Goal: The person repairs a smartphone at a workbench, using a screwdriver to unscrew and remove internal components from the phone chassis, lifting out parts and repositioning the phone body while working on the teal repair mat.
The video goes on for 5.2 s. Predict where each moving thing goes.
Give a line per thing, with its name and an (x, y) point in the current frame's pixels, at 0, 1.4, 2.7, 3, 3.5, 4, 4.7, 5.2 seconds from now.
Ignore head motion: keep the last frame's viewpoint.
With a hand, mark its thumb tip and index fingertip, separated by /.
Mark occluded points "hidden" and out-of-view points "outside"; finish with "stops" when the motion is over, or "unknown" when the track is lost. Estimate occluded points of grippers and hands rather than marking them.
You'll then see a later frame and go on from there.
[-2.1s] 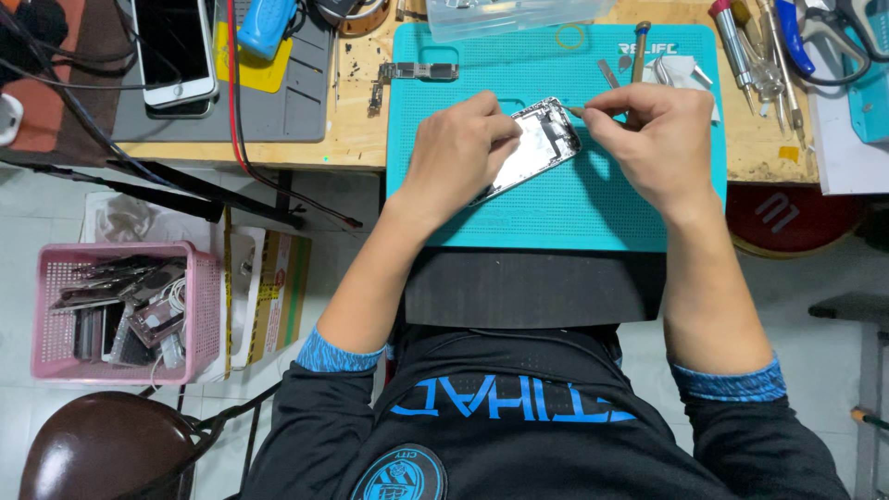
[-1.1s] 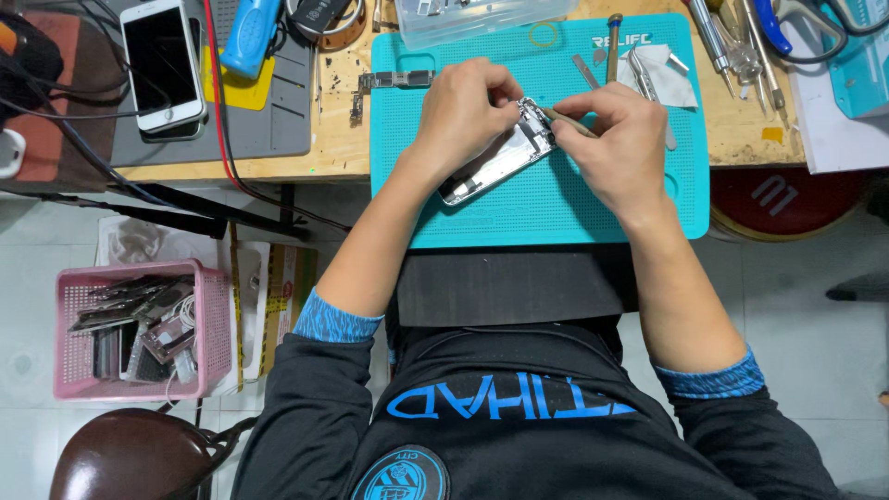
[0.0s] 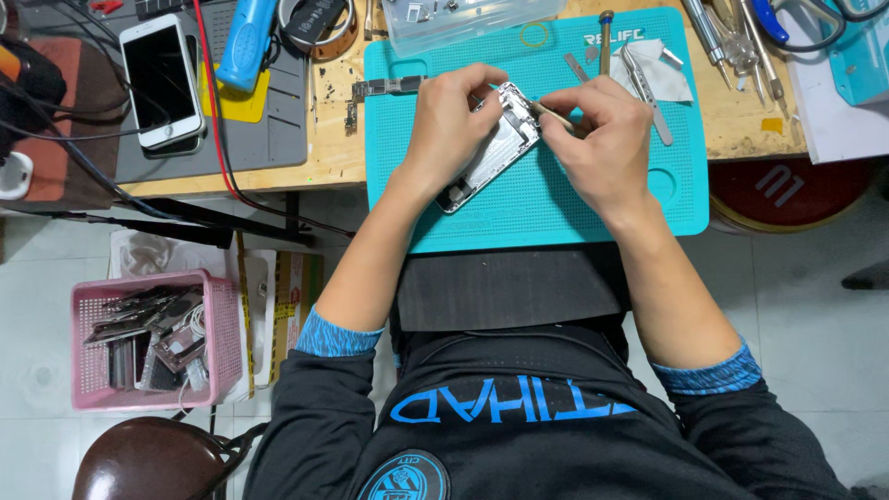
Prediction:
brass precision screwdriver: (564, 124) (551, 111) (557, 104) stops
right hand: (546, 115)/(544, 98) (527, 99)/(526, 84) (527, 99)/(531, 87) (527, 98)/(531, 86) (529, 95)/(533, 85) stops

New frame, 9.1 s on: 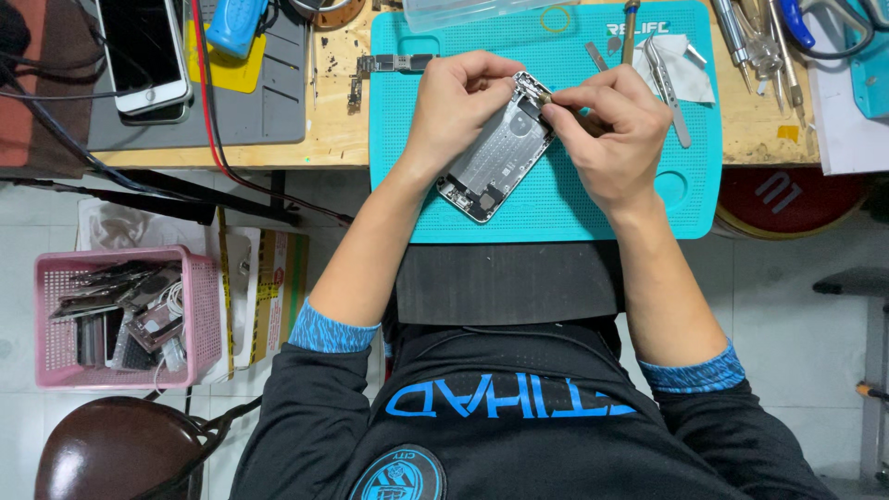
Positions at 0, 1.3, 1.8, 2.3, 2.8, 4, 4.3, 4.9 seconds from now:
open silver phone chassis: (497, 147) (498, 153) (478, 159) (474, 163) (477, 161) (485, 151) stops
left hand: (512, 83)/(520, 69) (505, 92)/(506, 74) (502, 87)/(500, 68) (493, 90)/(490, 83) (496, 90)/(494, 81) (495, 83)/(498, 74) stops
right hand: (549, 108)/(558, 97) (551, 100)/(555, 95) (550, 97)/(548, 98) (548, 98)/(547, 98) (549, 100)/(550, 98) (541, 109)/(544, 90) (538, 110)/(540, 90) (535, 114)/(538, 93)

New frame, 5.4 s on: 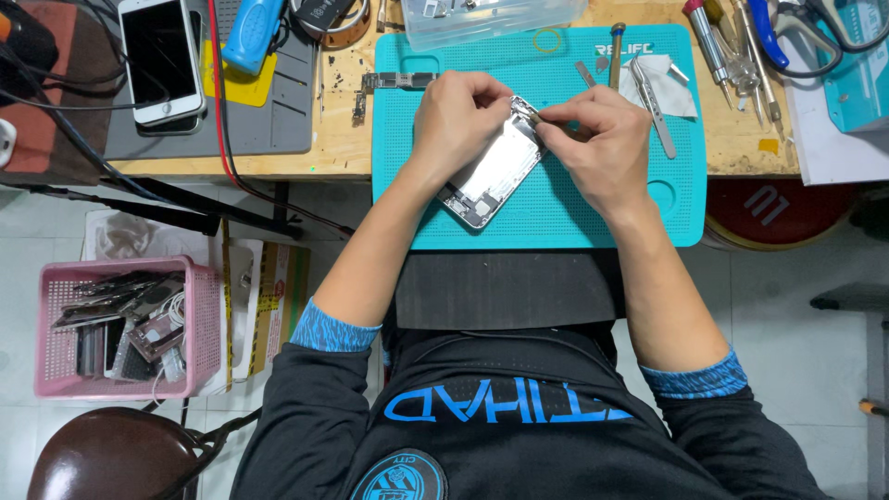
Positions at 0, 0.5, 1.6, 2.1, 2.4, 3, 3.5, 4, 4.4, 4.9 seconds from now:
left hand: (505, 103)/(507, 97) (503, 96)/(506, 90) (503, 87)/(505, 82) (504, 87)/(507, 81) (505, 89)/(508, 82) (507, 90)/(509, 86) (506, 88)/(508, 82) (507, 89)/(511, 83) stops
right hand: (543, 126)/(545, 109) (537, 123)/(545, 108) (533, 116)/(545, 96) (535, 112)/(547, 97) (538, 107)/(547, 100) (538, 105)/(546, 100) (534, 122)/(547, 100) (538, 114)/(552, 103) stops

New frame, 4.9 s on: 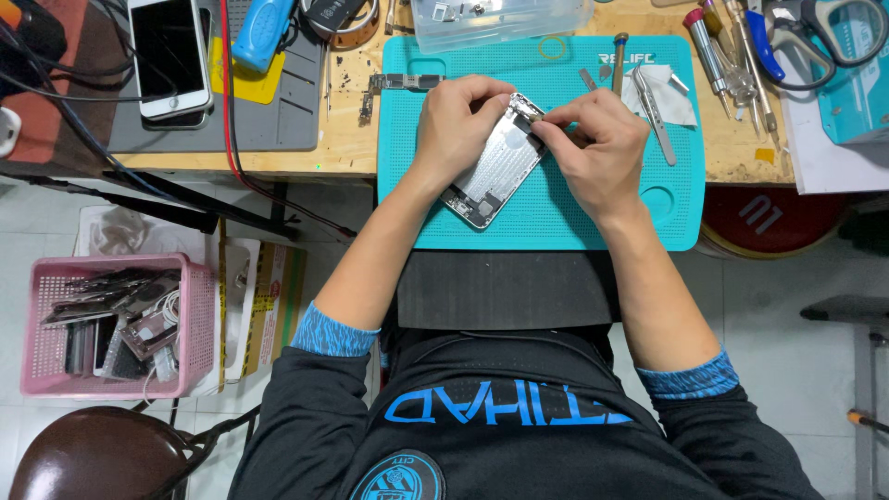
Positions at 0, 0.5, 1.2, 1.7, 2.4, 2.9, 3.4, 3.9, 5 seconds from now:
open silver phone chassis: (496, 161) (497, 160) (495, 160) (489, 167) (488, 165) (487, 164) (509, 141) (488, 120) (490, 133)
brass precision screwdriver: (569, 132) (570, 130) (564, 132) (555, 138) (555, 139) (556, 137) (594, 137) (577, 123) (576, 151)
left hand: (506, 95)/(511, 88) (505, 104)/(511, 88) (502, 105)/(511, 90) (498, 112)/(507, 102) (496, 114)/(504, 101) (492, 109)/(504, 95) (487, 81)/(494, 56) (476, 125)/(478, 90) (490, 146)/(484, 134)
right hand: (538, 123)/(547, 117) (543, 120)/(550, 115) (539, 133)/(552, 119) (531, 135)/(546, 122) (526, 130)/(538, 123) (527, 128)/(539, 118) (559, 139)/(561, 122) (537, 123)/(543, 109) (546, 152)/(552, 142)

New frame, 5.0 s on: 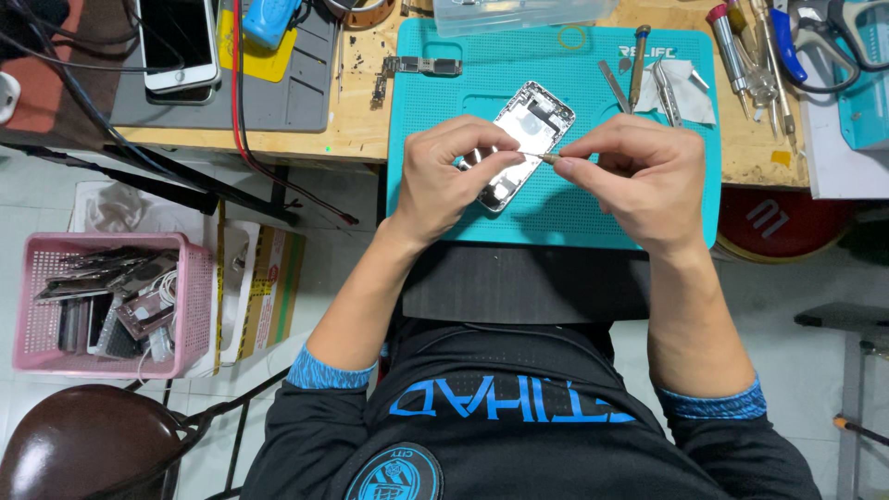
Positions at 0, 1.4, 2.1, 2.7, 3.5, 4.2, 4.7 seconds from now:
open silver phone chassis: (518, 146) (516, 149) (513, 149) (528, 121) (539, 123) stops
brass precision screwdriver: (589, 165) (588, 164) (602, 140) (591, 140) (585, 131) stops
left hand: (517, 157)/(513, 147) (521, 161)/(510, 144) (484, 143)/(477, 134) (491, 111)/(504, 103) (502, 108)/(523, 93) (516, 101)/(522, 111) (514, 101)/(521, 112)
right hand: (564, 165)/(569, 157) (557, 165)/(562, 155) (573, 141)/(577, 129) (565, 140)/(570, 124) (558, 127)/(561, 110) (567, 130)/(571, 110) (566, 128)/(570, 110)

